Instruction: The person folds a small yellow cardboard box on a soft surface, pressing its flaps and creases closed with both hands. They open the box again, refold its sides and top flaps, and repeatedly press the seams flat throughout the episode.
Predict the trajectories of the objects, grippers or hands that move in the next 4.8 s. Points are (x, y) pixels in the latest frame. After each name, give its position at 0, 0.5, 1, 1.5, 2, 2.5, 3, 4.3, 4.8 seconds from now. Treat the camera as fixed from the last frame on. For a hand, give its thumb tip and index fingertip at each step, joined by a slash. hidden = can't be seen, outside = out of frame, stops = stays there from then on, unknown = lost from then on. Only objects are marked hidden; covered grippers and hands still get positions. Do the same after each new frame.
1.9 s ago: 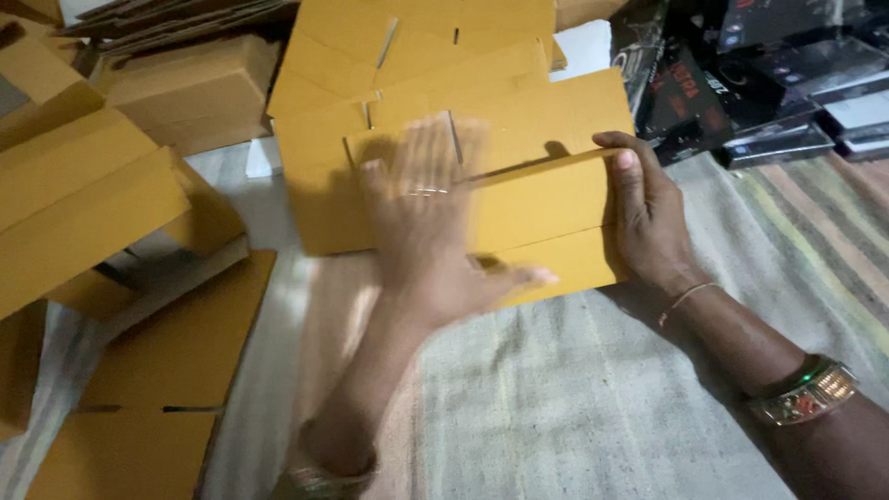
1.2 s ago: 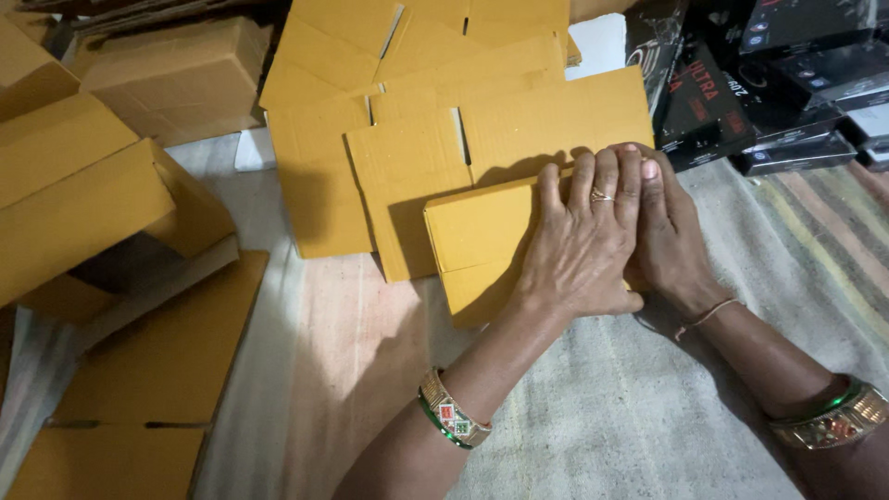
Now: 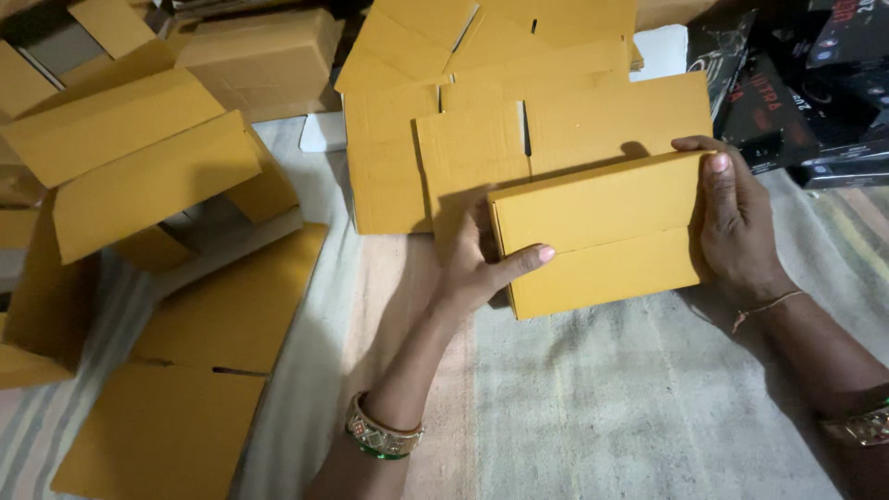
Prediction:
small folded yellow cardboard box: (604, 236) (607, 227) (584, 231) (587, 230) (600, 225) (602, 225) (595, 227) (623, 233) (617, 232)
left hand: (546, 253)/(502, 191) (543, 256)/(525, 209) (542, 251)/(525, 216) (540, 249)/(522, 216) (540, 249)/(522, 215) (545, 253)/(527, 214) (548, 253)/(527, 219) (590, 287)/(552, 224) (582, 281)/(550, 225)
right hand: (718, 154)/(675, 147) (526, 243)/(514, 176) (651, 166)/(666, 111) (645, 162)/(646, 109) (567, 219)/(543, 165) (543, 246)/(519, 192) (624, 174)/(629, 118) (664, 150)/(650, 165) (697, 137)/(675, 139)

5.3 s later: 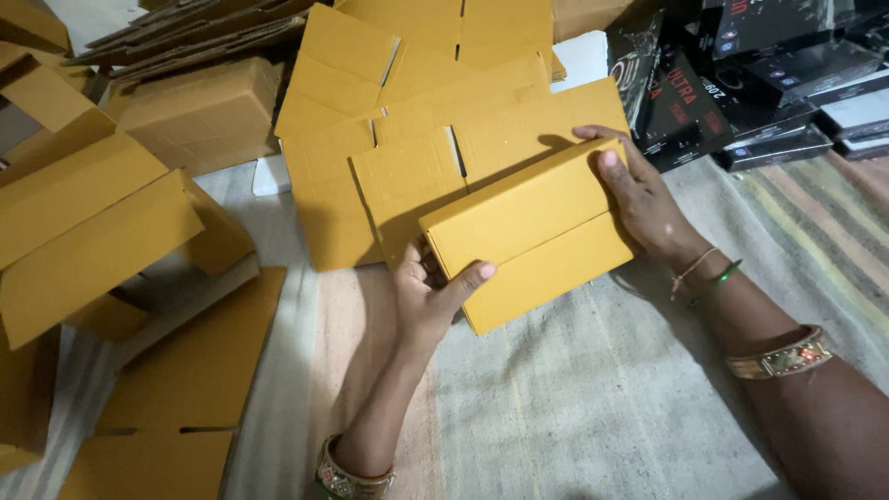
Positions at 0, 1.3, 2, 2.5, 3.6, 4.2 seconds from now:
left hand: (486, 266)/(448, 227) (604, 277)/(568, 146) (505, 247)/(414, 192) (483, 233)/(414, 201) (602, 281)/(539, 154) (498, 250)/(465, 204)
right hand: (604, 153)/(576, 139) (616, 144)/(585, 150) (616, 140)/(582, 146) (613, 148)/(587, 137) (610, 147)/(586, 148) (628, 139)/(580, 138)

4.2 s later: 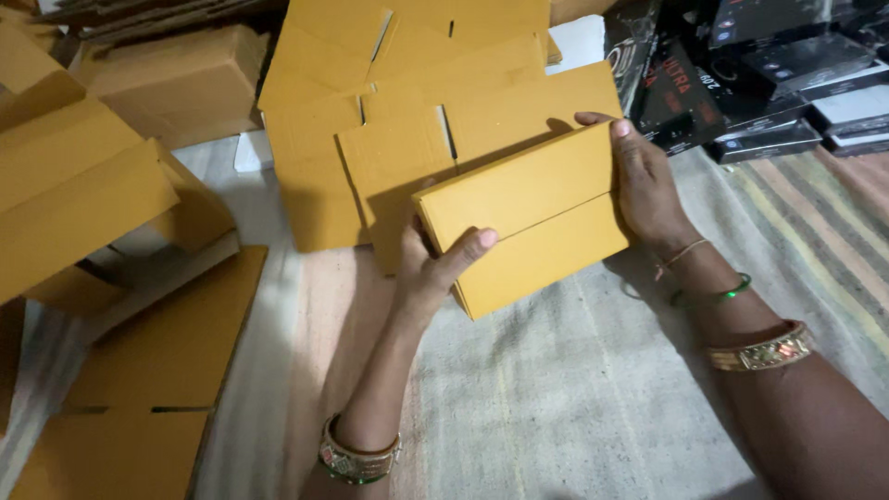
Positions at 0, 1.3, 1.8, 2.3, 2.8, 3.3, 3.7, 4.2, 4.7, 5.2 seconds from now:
small folded yellow cardboard box: (522, 219) (520, 222) (518, 222) (564, 228) (585, 237) (621, 253) (632, 266) (632, 256) (547, 218) (547, 209)
left hand: (487, 233)/(455, 186) (502, 248)/(485, 210) (502, 248)/(487, 208) (552, 301)/(503, 215) (563, 308)/(519, 228) (559, 324)/(539, 243) (545, 309)/(525, 240) (547, 312)/(517, 253) (516, 255)/(470, 206) (603, 271)/(579, 132)
right hand: (622, 123)/(574, 122) (506, 213)/(493, 160) (590, 139)/(582, 104) (551, 184)/(541, 194) (589, 182)/(602, 206) (669, 157)/(666, 189) (563, 229)/(591, 257) (685, 142)/(654, 188) (640, 138)/(618, 105) (643, 127)/(610, 123)

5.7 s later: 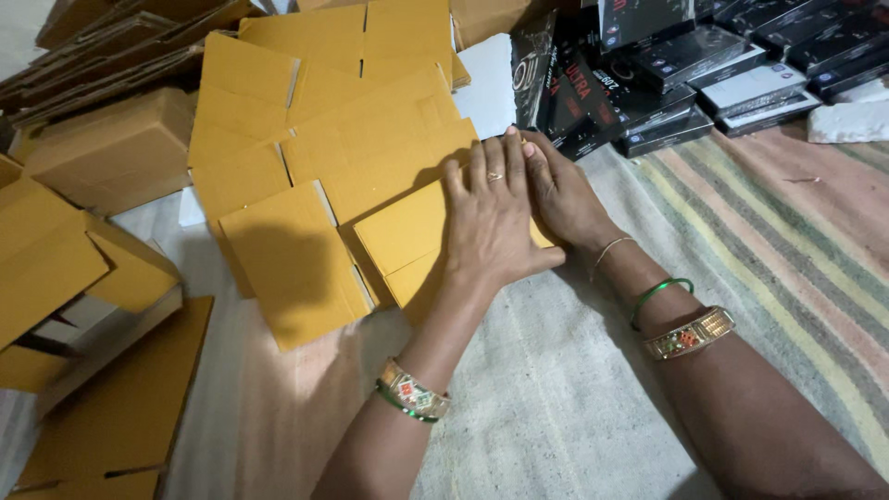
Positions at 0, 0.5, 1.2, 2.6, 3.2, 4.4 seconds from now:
left hand: (558, 254)/(508, 133) (498, 287)/(415, 179) (424, 251)/(399, 230) (420, 250)/(398, 226) (448, 274)/(410, 226) (421, 254)/(382, 222)
right hand: (523, 143)/(510, 130) (518, 142)/(506, 135) (512, 151)/(513, 119) (456, 200)/(428, 156) (487, 177)/(478, 169) (537, 134)/(505, 136)

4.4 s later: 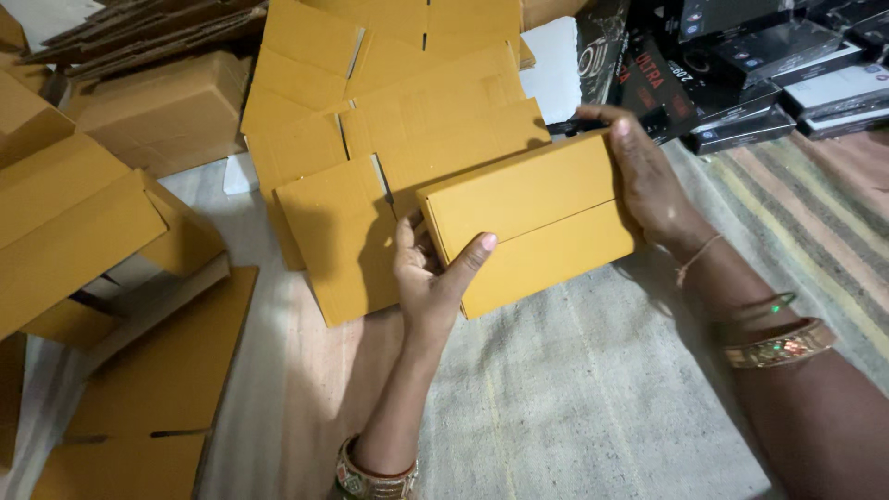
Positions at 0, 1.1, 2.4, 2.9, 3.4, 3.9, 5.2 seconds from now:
small folded yellow cardboard box: (532, 222) (525, 221) (520, 225) (199, 194) hidden hidden hidden
yellow cardboard carton with flaps: (414, 201) (414, 201) (414, 201) (414, 201) (414, 201) (423, 205) (492, 235)
left hand: (488, 238)/(445, 203) (573, 279)/(512, 156) (483, 245)/(456, 217) (124, 257)/(226, 185) (404, 242)/(320, 200) (344, 236)/(282, 222) (354, 278)/(334, 194)
right hand: (625, 121)/(579, 122) (598, 125)/(570, 144) (495, 214)/(472, 167) (658, 106)/(656, 90) (554, 169)/(568, 129) (544, 184)/(559, 137) (678, 122)/(632, 142)

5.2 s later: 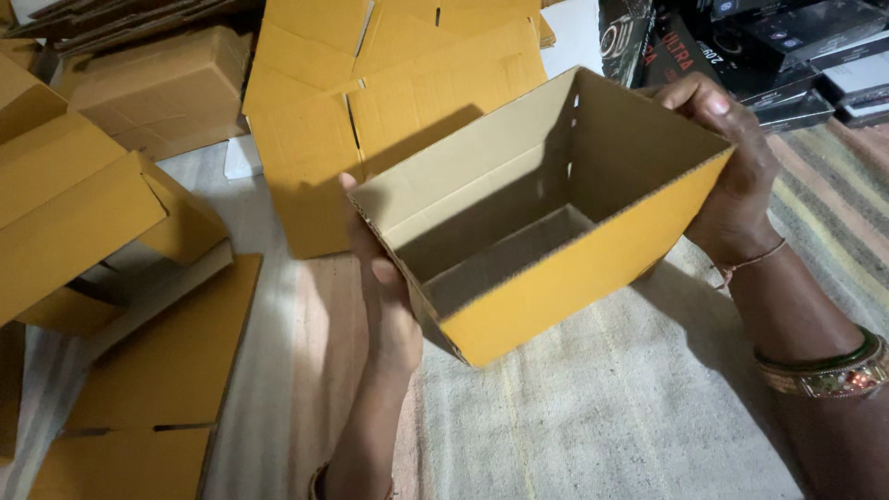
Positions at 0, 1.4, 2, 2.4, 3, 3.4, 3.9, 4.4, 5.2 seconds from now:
yellow cardboard carton with flaps: (535, 229) (547, 224) (530, 227) (532, 227) (546, 242) (543, 239) (563, 234) (557, 241) (584, 233)
left hand: (371, 272)/(345, 180) (488, 315)/(494, 286) (422, 268)/(429, 300) (426, 251)/(379, 222) (446, 261)/(434, 239) (454, 254)/(444, 251) (453, 255)/(446, 215) (452, 252)/(450, 216) (455, 252)/(461, 215)
right hand: (725, 105)/(668, 127) (785, 131)/(621, 202) (663, 141)/(635, 179) (611, 158)/(617, 74) (609, 168)/(602, 149) (606, 186)/(603, 172) (487, 287)/(461, 231) (584, 194)/(572, 157) (542, 238)/(521, 188)

